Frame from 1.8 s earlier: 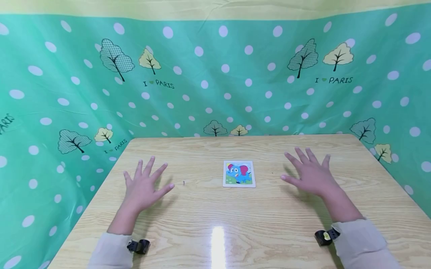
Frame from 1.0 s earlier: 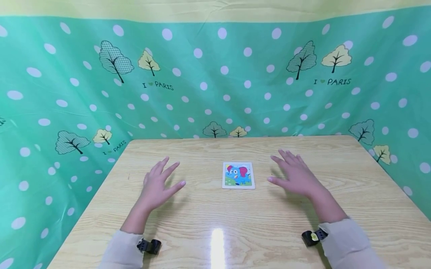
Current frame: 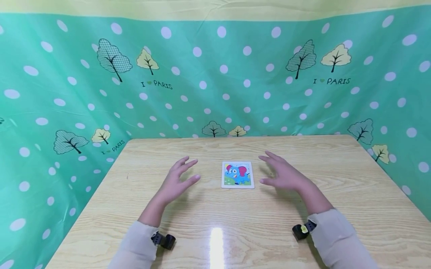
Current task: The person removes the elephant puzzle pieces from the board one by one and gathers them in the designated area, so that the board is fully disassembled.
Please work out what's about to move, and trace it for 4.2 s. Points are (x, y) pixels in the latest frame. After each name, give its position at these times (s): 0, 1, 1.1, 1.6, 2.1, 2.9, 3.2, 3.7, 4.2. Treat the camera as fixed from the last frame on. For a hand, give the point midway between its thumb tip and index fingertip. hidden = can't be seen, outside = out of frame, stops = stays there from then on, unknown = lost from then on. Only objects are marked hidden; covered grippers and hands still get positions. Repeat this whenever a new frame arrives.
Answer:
left hand: (195, 169) (216, 169) (218, 168) (226, 167) (234, 172) (239, 174) stops
right hand: (259, 169) (250, 169) (249, 169) stops

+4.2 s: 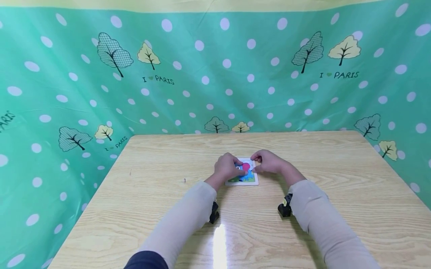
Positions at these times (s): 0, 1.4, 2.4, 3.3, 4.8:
white puzzle piece with red ear tip: (249, 164) (249, 161) (260, 155) (267, 154) (266, 154)
right hand: (250, 165) (250, 161) (261, 155) (269, 153) (263, 155)

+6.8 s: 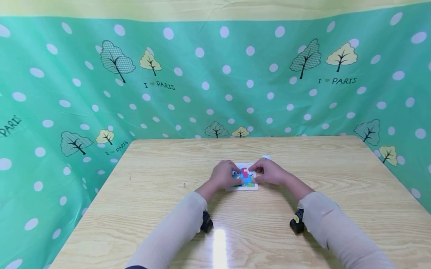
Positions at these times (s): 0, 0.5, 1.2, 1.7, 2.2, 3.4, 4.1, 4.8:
red, blue and white puzzle piece: (249, 176) (249, 176) (249, 175) (248, 174) (249, 173) (256, 169) (267, 162) (277, 160)
right hand: (249, 176) (250, 177) (250, 177) (251, 175) (251, 173) (257, 168) (268, 162) (279, 159)

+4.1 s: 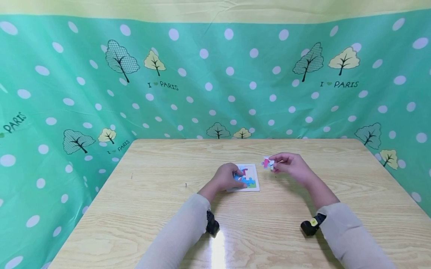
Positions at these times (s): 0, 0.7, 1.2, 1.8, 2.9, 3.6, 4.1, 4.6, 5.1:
red, blue and white puzzle piece: (269, 164) (279, 162) (286, 159) (283, 158) stops
right hand: (270, 163) (281, 161) (288, 158) (286, 157) (285, 158) (284, 157) (281, 157) (278, 160) (276, 162)

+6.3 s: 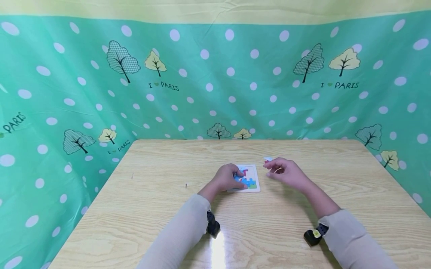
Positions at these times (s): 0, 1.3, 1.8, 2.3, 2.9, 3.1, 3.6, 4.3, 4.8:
blue and green puzzle piece: (252, 185) (252, 185) (252, 185) (251, 185) (251, 185) (252, 184) (258, 182) (270, 175) (278, 171)
right hand: (264, 171) (251, 186) (251, 186) (252, 186) (253, 183) (253, 181) (258, 178) (272, 172) (279, 168)

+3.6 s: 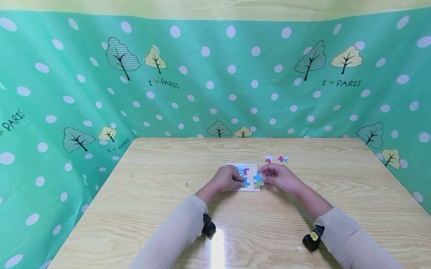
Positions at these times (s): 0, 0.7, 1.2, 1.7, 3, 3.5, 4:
blue and green puzzle piece: (259, 181) (271, 174) (279, 170) (288, 163) (302, 156) (300, 158) (299, 158)
left hand: (242, 185) (241, 184) (238, 180) (237, 176) (236, 180) stops
right hand: (259, 176) (272, 170) (280, 166) (291, 162) (306, 153) (303, 155) (303, 156)

